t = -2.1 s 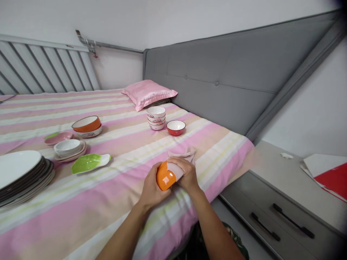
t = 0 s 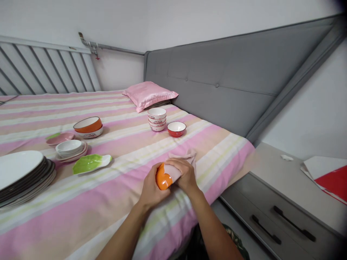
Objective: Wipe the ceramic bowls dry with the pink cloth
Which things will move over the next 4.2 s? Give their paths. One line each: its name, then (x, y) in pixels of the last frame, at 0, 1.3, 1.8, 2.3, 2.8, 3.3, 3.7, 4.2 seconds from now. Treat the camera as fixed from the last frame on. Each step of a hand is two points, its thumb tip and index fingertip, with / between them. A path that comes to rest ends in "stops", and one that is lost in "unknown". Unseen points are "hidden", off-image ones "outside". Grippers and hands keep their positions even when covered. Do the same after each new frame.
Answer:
orange ceramic bowl: (165, 177) (165, 179) (162, 178) (166, 175) (167, 174) (161, 185) (162, 179) (167, 174)
pink cloth: (184, 161) (182, 162) (181, 162) (183, 161) (185, 159) (178, 165) (179, 164) (183, 161)

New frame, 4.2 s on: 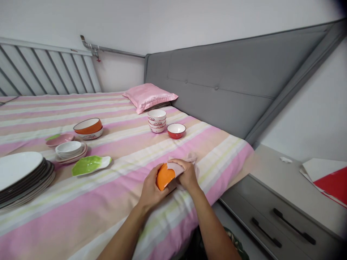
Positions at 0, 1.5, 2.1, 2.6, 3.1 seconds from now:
left hand: (168, 185)/(164, 165) (158, 175)/(154, 164) (153, 171)/(151, 167) stops

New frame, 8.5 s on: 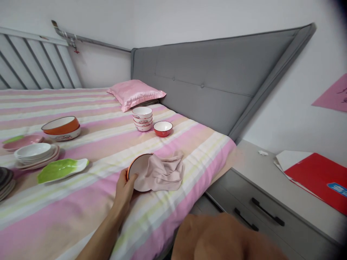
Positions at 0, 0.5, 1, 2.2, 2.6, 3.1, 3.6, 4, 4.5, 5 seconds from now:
orange ceramic bowl: (140, 173) (141, 172) (141, 172) (143, 175) (144, 178) (141, 181) (145, 177) (147, 176) (144, 181) (142, 183)
pink cloth: (163, 173) (163, 173) (163, 173) (167, 168) (170, 163) (169, 167) (169, 165) (168, 169) stops
left hand: (136, 172)/(133, 168) (137, 172)/(135, 168) (136, 172)/(134, 168) (138, 173)/(135, 167) (142, 176)/(138, 167) (141, 178)/(139, 167) (142, 178)/(140, 167) (142, 177)/(139, 167) (142, 180)/(139, 168) (142, 182)/(141, 169)

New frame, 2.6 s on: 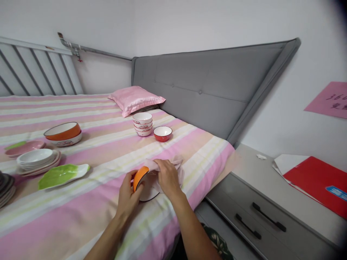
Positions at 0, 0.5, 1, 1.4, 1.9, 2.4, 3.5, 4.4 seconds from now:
orange ceramic bowl: (146, 183) (143, 186) (147, 182) (148, 181) (145, 185) (143, 188) (148, 181) (140, 188)
left hand: (143, 181)/(140, 172) (143, 183)/(141, 172) (144, 183)/(141, 172) (143, 182)/(141, 172) (143, 185)/(141, 173) (143, 187)/(143, 174) (145, 183)/(141, 172) (137, 190)/(142, 171)
right hand: (162, 168)/(153, 162) (149, 174)/(135, 171) (162, 173)/(150, 162) (164, 173)/(155, 162) (159, 173)/(145, 165) (151, 173)/(136, 173) (163, 175)/(155, 164) (158, 180)/(146, 168)

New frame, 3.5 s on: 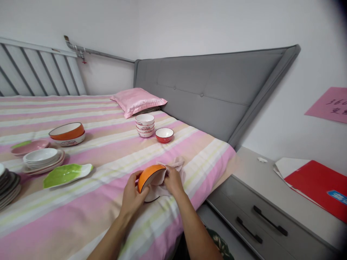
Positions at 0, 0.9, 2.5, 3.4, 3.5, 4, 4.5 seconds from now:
orange ceramic bowl: (151, 181) (144, 188) (138, 182) (141, 183) (141, 183) (140, 183) (137, 183)
pink cloth: (171, 175) (171, 172) (160, 183) (165, 180) (165, 180) (164, 180) (161, 181)
left hand: (148, 184)/(145, 173) (141, 190)/(145, 171) (128, 183)/(126, 166) (142, 181)/(142, 169) (141, 182)/(141, 168) (138, 179)/(138, 168) (133, 174)/(132, 168)
right hand: (165, 175)/(158, 165) (161, 181)/(149, 168) (144, 183)/(143, 174) (159, 178)/(151, 166) (159, 179)/(152, 167) (156, 179)/(153, 167) (155, 182)/(155, 167)

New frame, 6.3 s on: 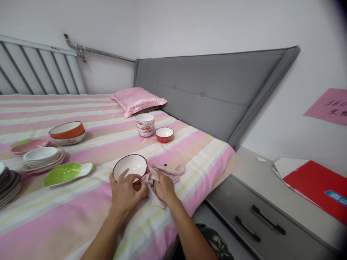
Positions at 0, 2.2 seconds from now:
orange ceramic bowl: (130, 170) (145, 172)
right hand: (155, 178)/(151, 169) (151, 177)/(150, 161)

